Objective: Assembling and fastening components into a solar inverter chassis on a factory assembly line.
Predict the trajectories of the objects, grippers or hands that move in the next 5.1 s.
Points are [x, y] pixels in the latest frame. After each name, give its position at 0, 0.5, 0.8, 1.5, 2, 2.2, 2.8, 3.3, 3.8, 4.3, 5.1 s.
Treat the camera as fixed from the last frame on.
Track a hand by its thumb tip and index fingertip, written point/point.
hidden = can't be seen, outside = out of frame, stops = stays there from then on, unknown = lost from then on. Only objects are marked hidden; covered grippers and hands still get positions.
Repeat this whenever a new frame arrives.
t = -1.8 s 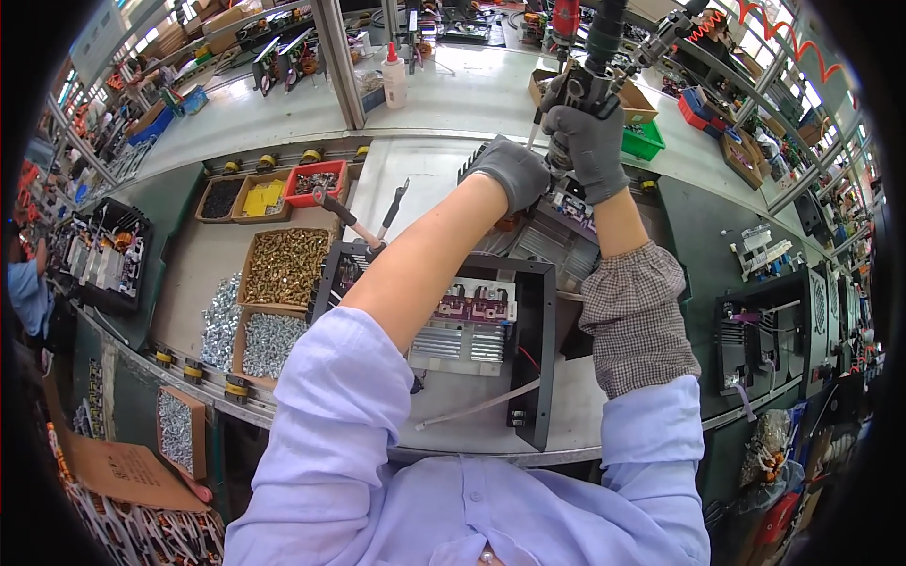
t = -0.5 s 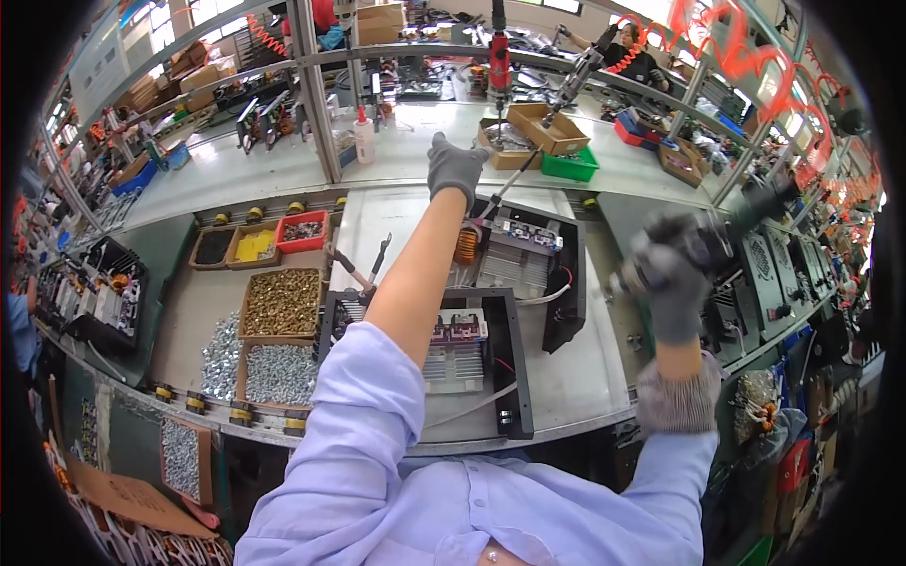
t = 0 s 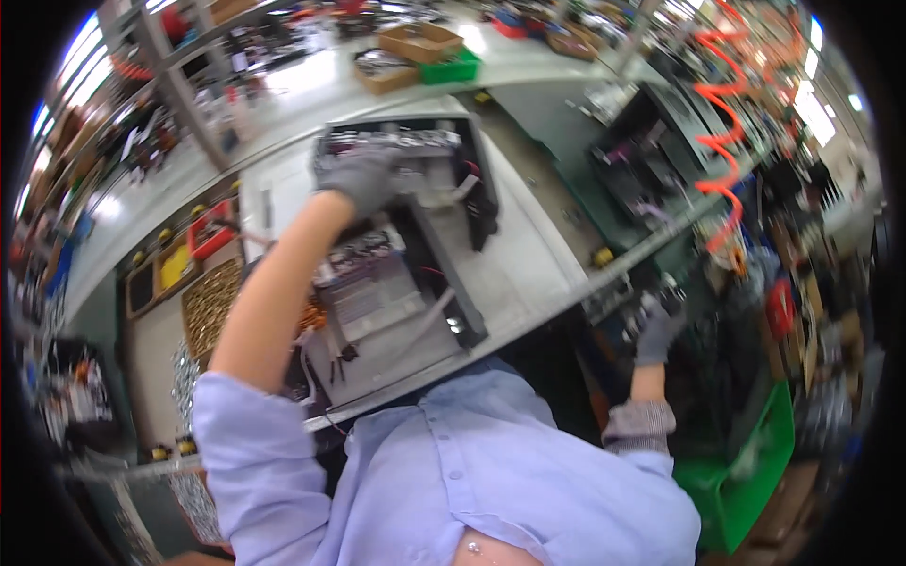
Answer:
silver and dark green pneumatic screwdriver: [657, 303] [632, 318] [631, 304] hidden hidden hidden hidden hidden hidden hidden hidden
red pneumatic driver with long socket: [346, 3] [346, 3] [346, 3] [346, 3] outside outside [476, 108] [445, 117] [460, 100] [395, 199] [388, 209]
black inverter chassis with copper coil: [418, 170] [420, 185] [416, 180] [415, 173] [377, 174] [393, 166] [401, 171] [385, 171] [363, 179] stops
left hand: [397, 180]/[403, 153] [425, 208]/[407, 169] [423, 208]/[403, 165] [425, 207]/[404, 163] [426, 209]/[407, 168] [421, 201]/[404, 164] [422, 201]/[403, 162] [419, 202]/[393, 164] [230, 205]/[237, 192] [345, 346]/[323, 299] [286, 298]/[260, 284]
right hand: [647, 295]/[657, 294] [635, 324]/[646, 312] [639, 302]/[651, 294] [395, 61]/[384, 41] [354, 23]/[355, 19] outside [474, 117]/[473, 106] [440, 126]/[436, 116] [458, 108]/[451, 91] [407, 202]/[393, 190] [402, 217]/[386, 203]

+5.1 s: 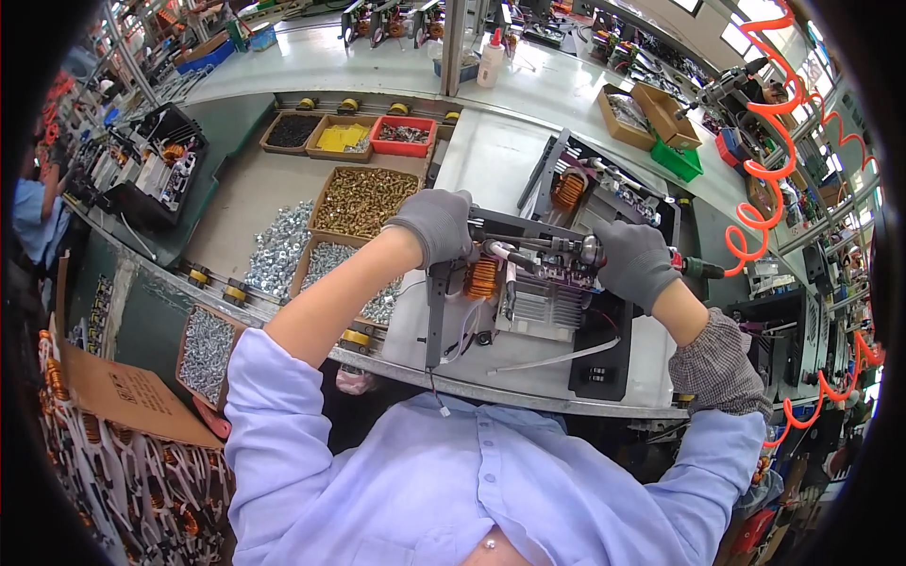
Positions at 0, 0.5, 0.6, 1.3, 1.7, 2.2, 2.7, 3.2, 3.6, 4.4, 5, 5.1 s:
red pneumatic driver with long socket: [620, 255] [708, 186] [710, 188] [683, 204] [674, 201] [707, 94] [657, 46] [645, 37] stops
left hand: [471, 250]/[451, 219] [460, 274]/[433, 204] [463, 273]/[436, 204] [547, 206]/[520, 175] [545, 206]/[520, 176] [543, 201]/[516, 173] [547, 204]/[523, 180] [484, 112]/[488, 112] [401, 213]/[406, 204] [386, 212]/[384, 200] stops
right hand: [609, 262]/[606, 243] [692, 186]/[693, 170] [699, 186]/[701, 173] [673, 207]/[673, 197] [660, 209]/[663, 200] [701, 85]/[693, 63] [647, 30]/[649, 18] [591, 208]/[590, 203] [498, 286]/[486, 246] [621, 452]/[634, 433] [659, 407]/[657, 402] [666, 400]/[665, 394]

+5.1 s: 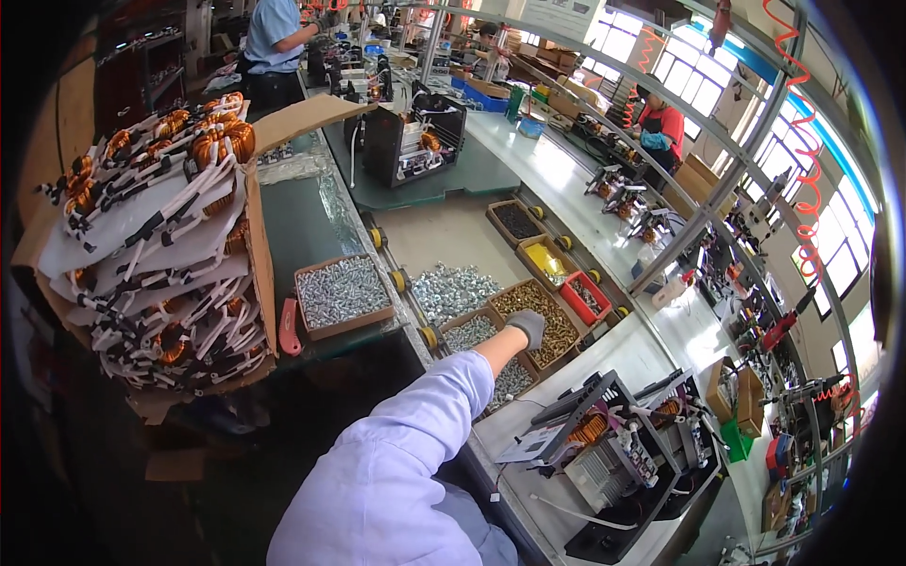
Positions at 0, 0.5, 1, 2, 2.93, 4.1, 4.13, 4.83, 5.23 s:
silver and dark green pneumatic screwdriver: hidden hidden hidden outside outside outside outside [722, 556] [741, 539]
left hand: [534, 336]/[532, 330] [544, 304]/[548, 305] [534, 290]/[543, 300] [545, 299]/[552, 303] [604, 477]/[596, 496] [606, 503]/[593, 511] [599, 508]/[587, 508] [641, 420]/[651, 395] [630, 409]/[647, 398]

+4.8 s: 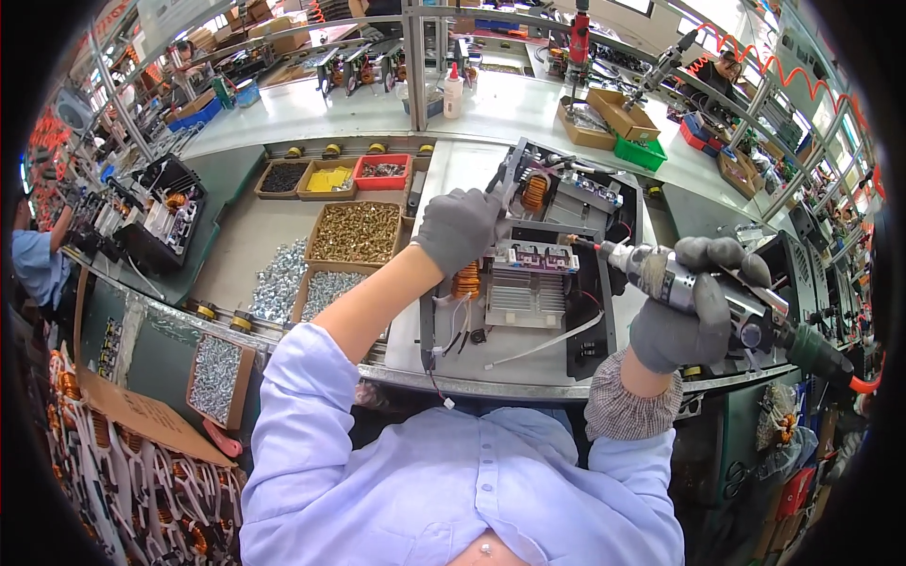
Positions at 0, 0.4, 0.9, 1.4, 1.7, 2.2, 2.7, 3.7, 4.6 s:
silver and dark green pneumatic screwdriver: [715, 300] [722, 266] [707, 244] [666, 206] [656, 209] [653, 200] [631, 183] [588, 142] [587, 148]
black inverter chassis with copper coil: [517, 293] [513, 285] [518, 285] [517, 278] [515, 278] [513, 273] [504, 288] [499, 280] [507, 275]
left hand: [507, 224]/[493, 197] [489, 224]/[495, 202] [482, 221]/[491, 206] [481, 224]/[455, 197] [451, 178]/[449, 169] [492, 213]/[480, 210] [502, 237]/[479, 237] [497, 232]/[479, 216] [466, 230]/[440, 218]
right hand: [712, 294]/[759, 256] [722, 245]/[760, 226] [650, 214]/[693, 187] [620, 200]/[636, 177] [616, 199]/[634, 176] [612, 198]/[628, 170] [601, 187]/[607, 159] [556, 159]/[567, 137] [554, 167]/[556, 136]

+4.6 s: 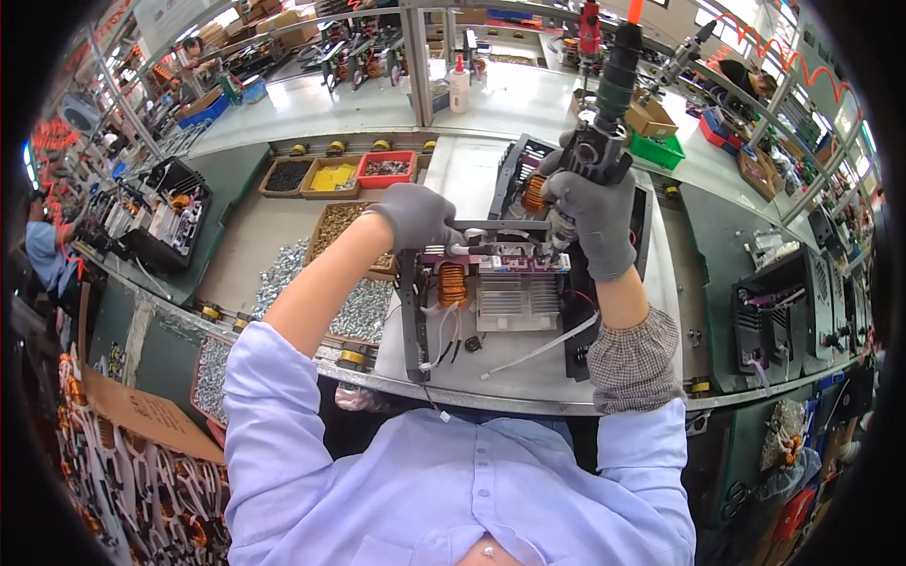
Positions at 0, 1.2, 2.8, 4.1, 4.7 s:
silver and dark green pneumatic screwdriver: [592, 158] [586, 163] [754, 354] [649, 200] [626, 198]
black inverter chassis with copper coil: [501, 297] [477, 303] [529, 312] [503, 300] [501, 302]
left hand: [463, 243]/[437, 228] [390, 204]/[395, 192] [436, 269]/[429, 251] [503, 253]/[472, 256] [475, 247]/[462, 252]
right hand: [554, 180]/[557, 143] [554, 178]/[563, 147] [692, 338]/[751, 299] [584, 195]/[612, 154] [567, 212]/[579, 172]

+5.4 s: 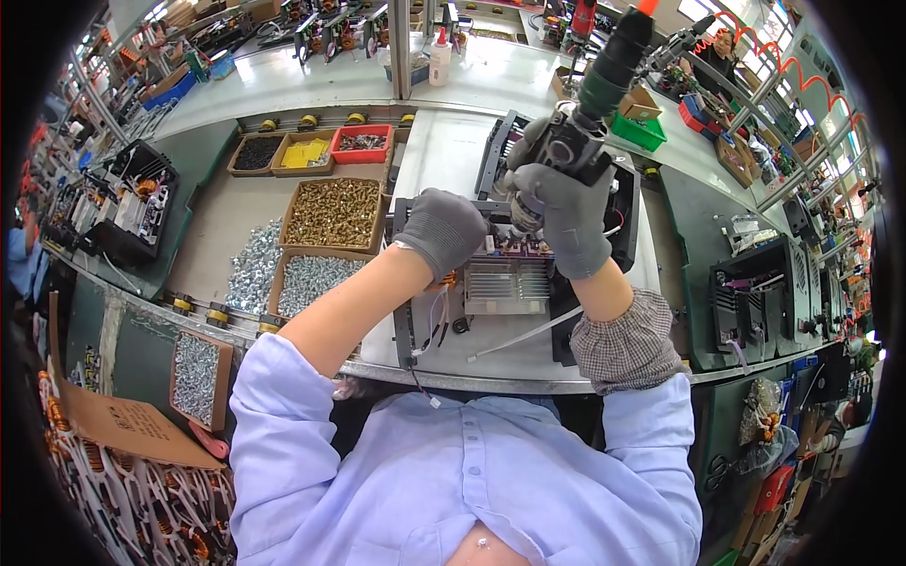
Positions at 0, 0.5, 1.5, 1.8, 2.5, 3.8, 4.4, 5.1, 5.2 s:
silver and dark green pneumatic screwdriver: [566, 149] [562, 140] [680, 146] [700, 299] [692, 346] [756, 239] [735, 139] [698, 145] [692, 147]
black inverter chassis with copper coil: [552, 177] [552, 177] [552, 177] [552, 177] [552, 177] [550, 202] [550, 211] stops
left hand: [460, 227]/[454, 228] [492, 136]/[469, 148] [432, 201]/[453, 203] [485, 268]/[512, 264] [503, 284]/[529, 288] [569, 169]/[551, 158] [556, 154]/[556, 154] [567, 141]/[557, 143] [565, 143]/[555, 144]
right hand: [519, 173]/[527, 140] [518, 164]/[519, 145] [626, 167]/[632, 104] [683, 311]/[729, 255] [666, 352]/[720, 314] [759, 239]/[793, 218] [714, 130]/[728, 107] [668, 133]/[686, 120] [663, 136]/[679, 124]

